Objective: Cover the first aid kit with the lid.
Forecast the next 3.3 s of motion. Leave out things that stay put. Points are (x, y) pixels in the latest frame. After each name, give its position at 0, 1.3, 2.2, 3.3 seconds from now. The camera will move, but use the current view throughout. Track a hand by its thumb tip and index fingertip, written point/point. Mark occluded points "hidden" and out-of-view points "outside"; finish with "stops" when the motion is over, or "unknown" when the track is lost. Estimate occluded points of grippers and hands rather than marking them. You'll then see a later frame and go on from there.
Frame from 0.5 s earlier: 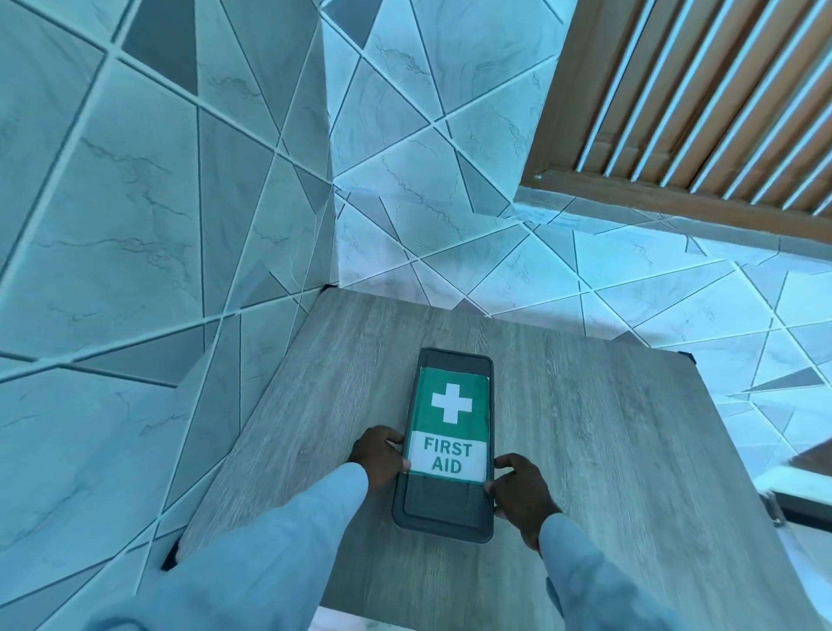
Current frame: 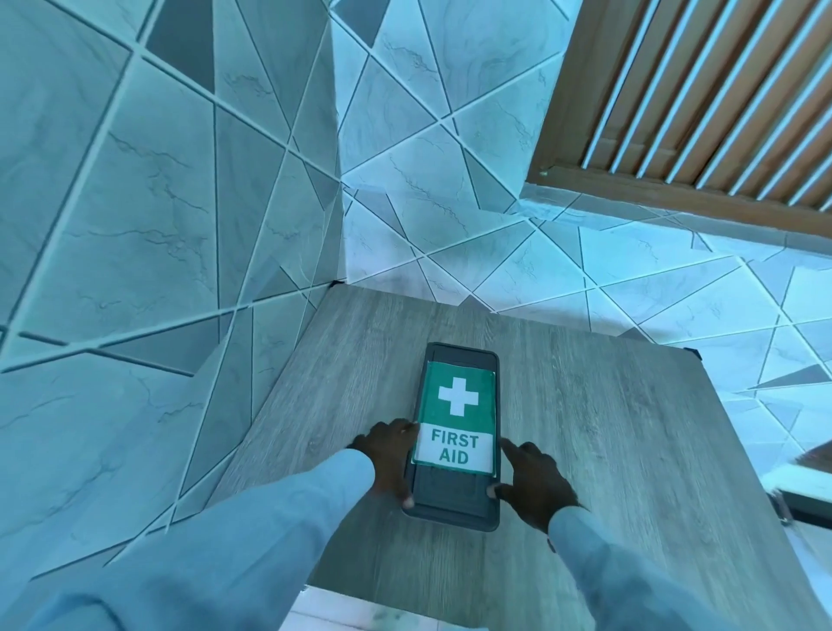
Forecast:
left hand: (414, 501)/(420, 418) (437, 427)/(449, 352) (440, 406)/(447, 343) (432, 554)/(420, 499)
right hand: (487, 490)/(498, 435) (470, 442)/(486, 367) (466, 413)/(475, 347) (447, 552)/(475, 516)

